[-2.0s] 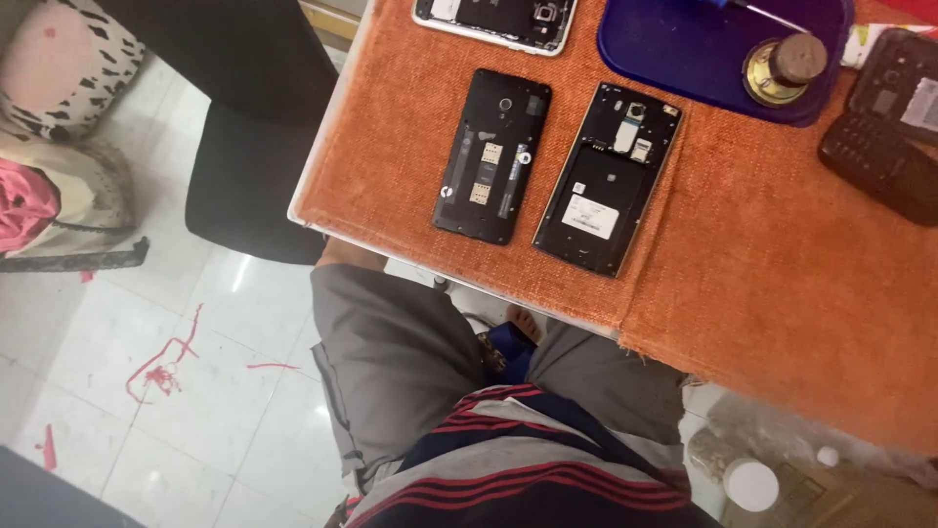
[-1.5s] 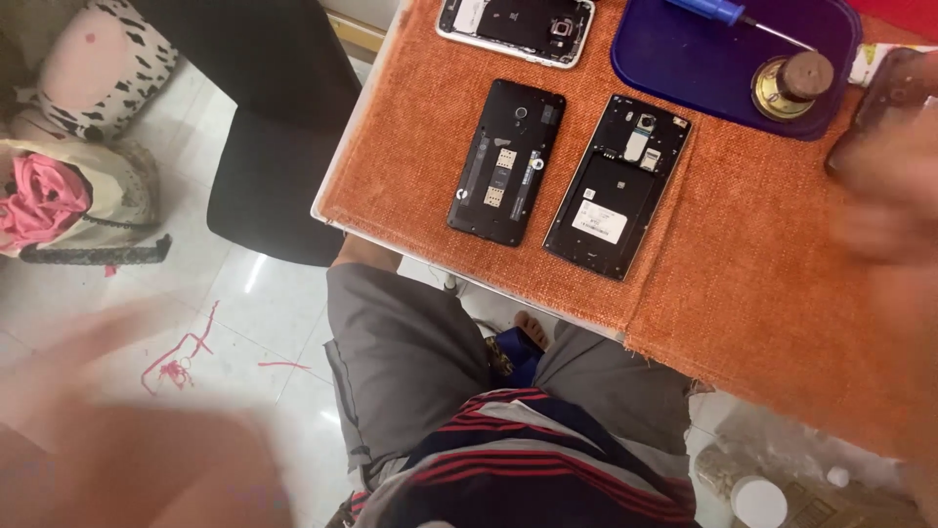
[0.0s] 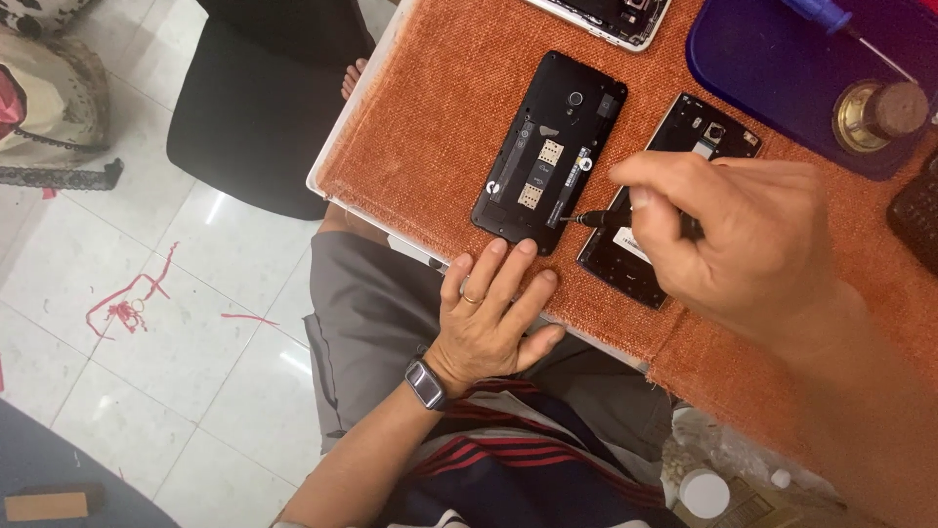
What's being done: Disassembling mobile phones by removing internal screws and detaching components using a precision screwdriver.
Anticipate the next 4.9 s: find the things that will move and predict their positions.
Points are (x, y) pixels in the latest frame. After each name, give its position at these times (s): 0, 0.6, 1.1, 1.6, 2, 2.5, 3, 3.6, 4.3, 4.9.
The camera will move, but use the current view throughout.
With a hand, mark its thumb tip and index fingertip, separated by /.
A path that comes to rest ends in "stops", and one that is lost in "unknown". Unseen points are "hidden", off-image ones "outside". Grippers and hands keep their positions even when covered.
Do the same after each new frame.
black precision screwdriver: (623, 219) (617, 218) (595, 212) (576, 218) hidden hidden hidden hidden hidden hidden
left hand: (559, 337)/(551, 278) (557, 335)/(549, 276) (557, 334)/(549, 275) (556, 334)/(548, 276) (556, 336)/(547, 275) (554, 338)/(550, 273) (552, 334)/(543, 271) (549, 330)/(538, 270) stops
right hand: (659, 174)/(622, 178) (661, 168)/(620, 174) (591, 157)/(599, 135) (577, 170)/(578, 140) (593, 195)/(544, 168) (580, 179)/(522, 147) (577, 183)/(555, 160) (582, 184)/(531, 165) (588, 197)/(550, 179) (570, 201)/(544, 167)

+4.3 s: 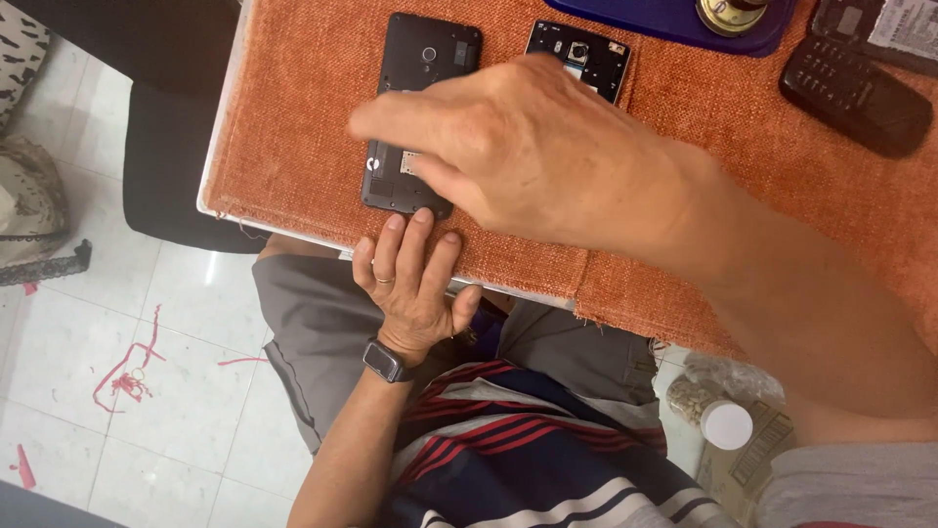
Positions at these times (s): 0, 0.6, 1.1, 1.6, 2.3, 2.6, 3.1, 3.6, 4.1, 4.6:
black precision screwdriver: hidden hidden hidden hidden hidden hidden hidden (418, 156) (432, 157) (441, 146)
left hand: (474, 291)/(454, 235) (475, 291)/(454, 235) (475, 291)/(454, 235) (499, 303)/(483, 292) (482, 385)/(471, 409) (464, 253)/(451, 210) (453, 263)/(454, 209) stops
right hand: (428, 143)/(372, 132) (411, 151)/(359, 121) (443, 145)/(357, 130) (443, 137)/(359, 118) (428, 159)/(320, 122) (424, 143)/(328, 113) (428, 140)/(329, 87) (433, 148)/(336, 102) (421, 143)/(349, 108) (418, 147)/(356, 99)

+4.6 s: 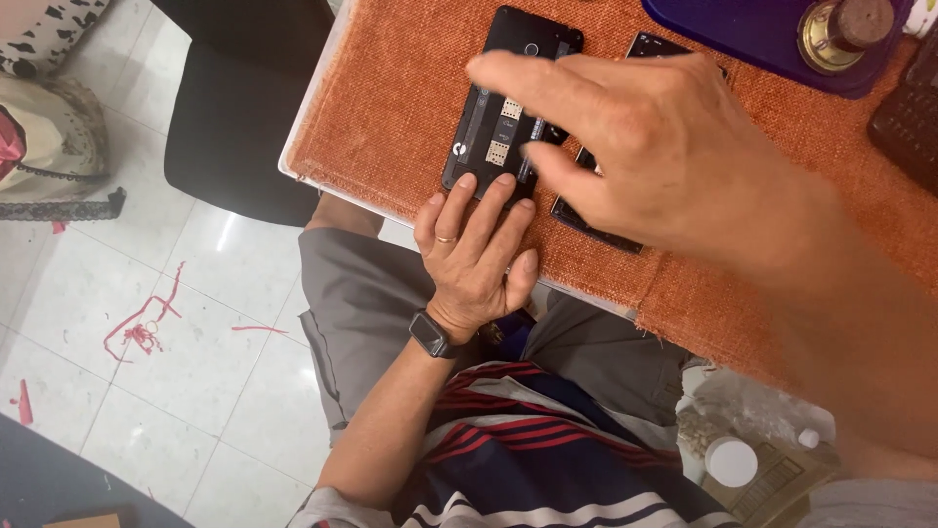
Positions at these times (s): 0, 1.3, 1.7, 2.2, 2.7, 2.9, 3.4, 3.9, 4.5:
right hand: (527, 134)/(485, 77) (540, 125)/(509, 78) (561, 150)/(496, 78) (559, 138)/(505, 107) (549, 139)/(518, 103) (545, 146)/(513, 120) (544, 152)/(501, 128) (548, 149)/(495, 130) (545, 146)/(487, 119)

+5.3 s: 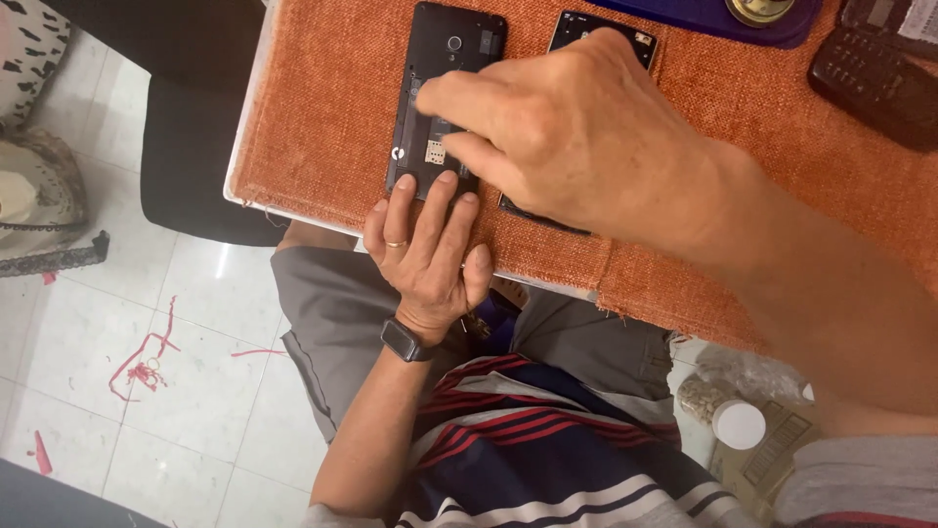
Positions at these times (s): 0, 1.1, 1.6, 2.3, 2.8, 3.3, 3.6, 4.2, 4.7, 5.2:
right hand: (449, 125)/(425, 113) (460, 127)/(427, 122) (468, 149)/(404, 118) (456, 136)/(419, 110) (465, 149)/(391, 117) (458, 126)/(429, 113) (457, 124)/(419, 102) (476, 127)/(410, 111) (476, 116)/(427, 100) (489, 136)/(410, 105)

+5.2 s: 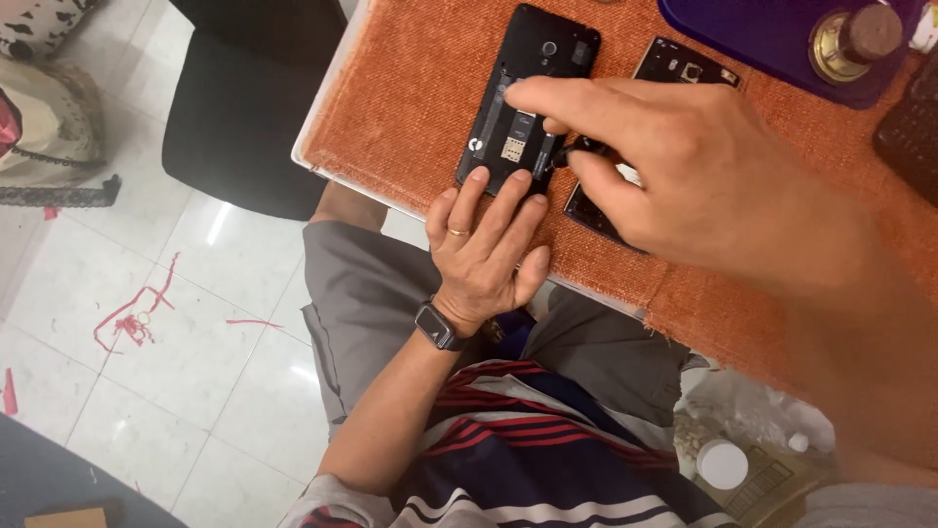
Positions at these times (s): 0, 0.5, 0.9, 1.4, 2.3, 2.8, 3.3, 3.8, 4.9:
black precision screwdriver: (583, 147) (594, 138) (591, 134) (592, 138) (595, 128) (670, 118) (774, 236) (749, 232) (765, 271)
right hand: (589, 139)/(523, 96) (592, 121)/(531, 77) (580, 132)/(530, 69) (587, 132)/(530, 63) (585, 120)/(521, 44) (649, 108)/(605, 19) (723, 238)/(743, 174) (706, 230)/(714, 181) (762, 277)/(846, 224)

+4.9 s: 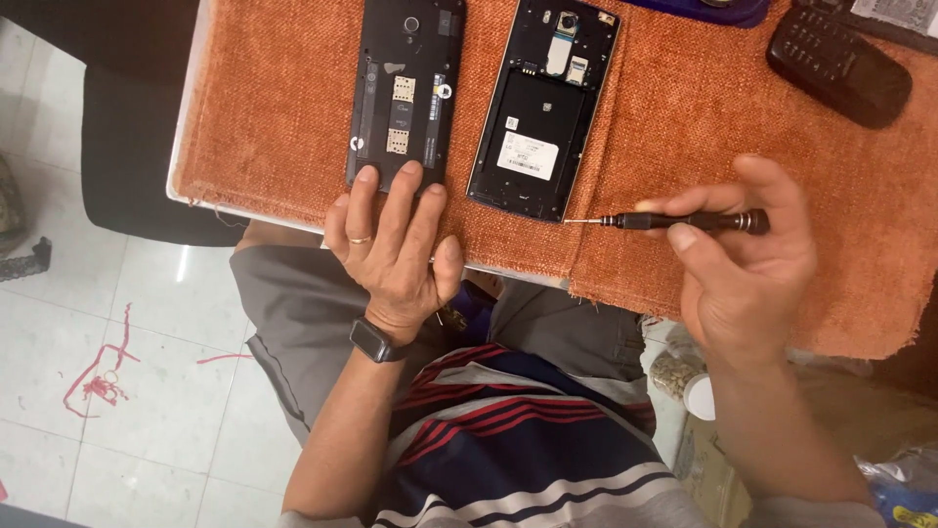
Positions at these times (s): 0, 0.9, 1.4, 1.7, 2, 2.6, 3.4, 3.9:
left hand: (450, 243)/(440, 190) (448, 241)/(438, 189) (448, 242)/(439, 189) (449, 243)/(440, 190) (449, 242)/(440, 189) (445, 244)/(436, 190) (445, 244)/(437, 190) (496, 269)/(486, 224)
right hand: (675, 227)/(737, 160) (656, 237)/(708, 183) (656, 241)/(705, 193) (659, 240)/(705, 203) (658, 234)/(700, 193) (546, 190)/(538, 162) (553, 195)/(532, 168) (575, 202)/(527, 182)

